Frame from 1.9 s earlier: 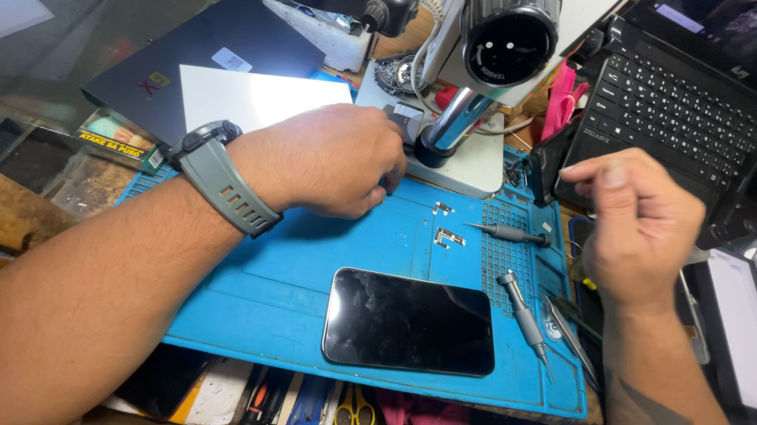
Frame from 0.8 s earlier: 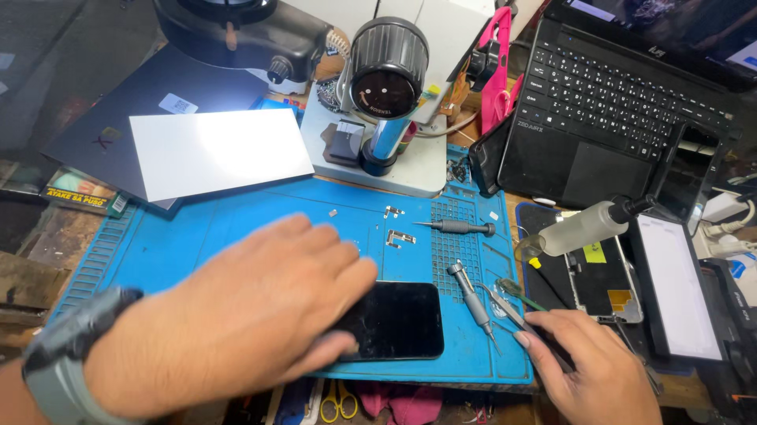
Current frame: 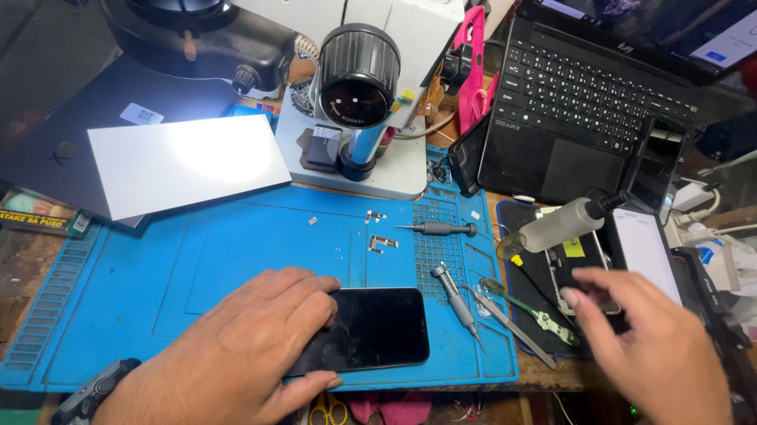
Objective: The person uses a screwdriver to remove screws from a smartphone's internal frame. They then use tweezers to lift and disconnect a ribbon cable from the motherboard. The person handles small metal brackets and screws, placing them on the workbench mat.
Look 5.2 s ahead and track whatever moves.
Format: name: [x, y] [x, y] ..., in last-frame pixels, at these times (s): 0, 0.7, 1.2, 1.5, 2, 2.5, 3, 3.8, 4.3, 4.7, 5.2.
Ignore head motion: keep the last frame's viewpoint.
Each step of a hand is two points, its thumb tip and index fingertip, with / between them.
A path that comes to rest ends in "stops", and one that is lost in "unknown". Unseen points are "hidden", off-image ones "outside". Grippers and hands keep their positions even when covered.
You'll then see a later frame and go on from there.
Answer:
black smartphone screen panel: [357, 329] [359, 324] [359, 323] [356, 322] [353, 320] [353, 298] [352, 277] [356, 272] [357, 273] [353, 275] [351, 275]
curved metal tweezers: [515, 328] [521, 278] [432, 217] [400, 251] [388, 242] [577, 338] [424, 406] [404, 398] [426, 390] [412, 377] [438, 379]
L-shaped metal bracket: [382, 243] [382, 243] [382, 243] [382, 243] [375, 238] [499, 274] [398, 324] [398, 315] [394, 311] [390, 314] [399, 314]
left hand: [329, 391]/[323, 321] [341, 378]/[336, 317] [343, 371]/[332, 316] [342, 368]/[329, 317] [338, 366]/[328, 314] [342, 318]/[323, 280] [330, 288]/[323, 258] [311, 293]/[336, 254] stops
right hand: [571, 296]/[582, 270] [546, 297]/[548, 287] [437, 237]/[436, 222] [415, 242]/[383, 238] [401, 242]/[377, 234] [504, 288]/[511, 271] [409, 348]/[413, 330] [401, 337]/[408, 325] [411, 330]/[418, 308] [396, 333]/[393, 306] [422, 326]/[418, 300]

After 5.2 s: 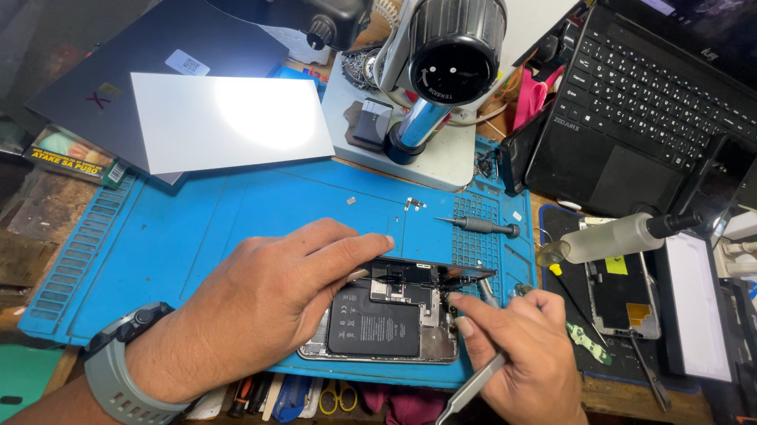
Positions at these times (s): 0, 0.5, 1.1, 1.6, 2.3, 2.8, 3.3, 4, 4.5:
black smartphone screen panel: [405, 268] [405, 270] [406, 267] [433, 270] [416, 266] [421, 269] [420, 267] [388, 263] [389, 264]
curved metal tweezers: [474, 385] [459, 376] [464, 392] stops
left hand: [350, 283]/[382, 243] [352, 284]/[383, 243] [349, 289]/[389, 238] [386, 321]/[418, 247] [394, 363]/[417, 288] [399, 377]/[396, 303] [401, 379]/[411, 309] stops
right hand: [456, 323]/[457, 297] [437, 331]/[444, 299] [460, 336]/[453, 313] [456, 337]/[448, 309] [455, 336]/[450, 313] [454, 336]/[448, 317] [454, 335]/[447, 312] [449, 334]/[444, 302] [450, 335]/[445, 305]

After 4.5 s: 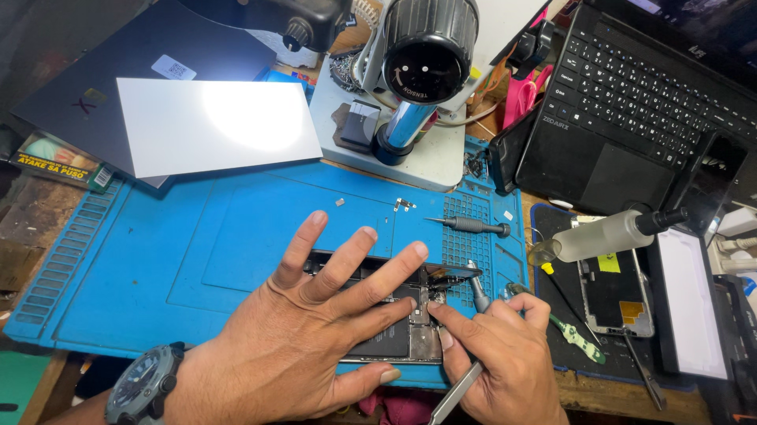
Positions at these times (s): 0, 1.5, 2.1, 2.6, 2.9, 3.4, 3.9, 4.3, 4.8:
curved metal tweezers: [457, 393] [479, 312] [474, 317] [480, 308] [479, 307] [480, 307] [479, 308] [479, 309] [478, 318]
right hand: [441, 336]/[435, 306] [484, 320]/[502, 307] [481, 328]/[501, 313] [486, 321]/[504, 307] [486, 321]/[502, 305] [486, 322]/[504, 305] [485, 324]/[503, 307] [486, 322]/[505, 307] [482, 329]/[503, 314]

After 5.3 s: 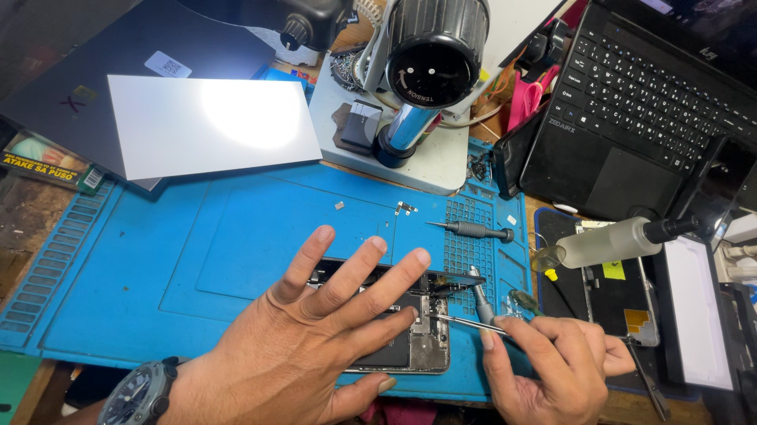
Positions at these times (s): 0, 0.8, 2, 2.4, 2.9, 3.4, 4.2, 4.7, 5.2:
curved metal tweezers: [478, 325] [442, 394] [435, 394] [434, 391] [435, 391] [438, 393] [438, 392] [436, 386] [435, 382]
right hand: [483, 338]/[504, 323] [406, 421]/[444, 321] outside/[438, 332] outside/[438, 335] outside/[438, 333] outside/[437, 335] outside/[437, 330] [401, 418]/[437, 318] [400, 416]/[443, 311]

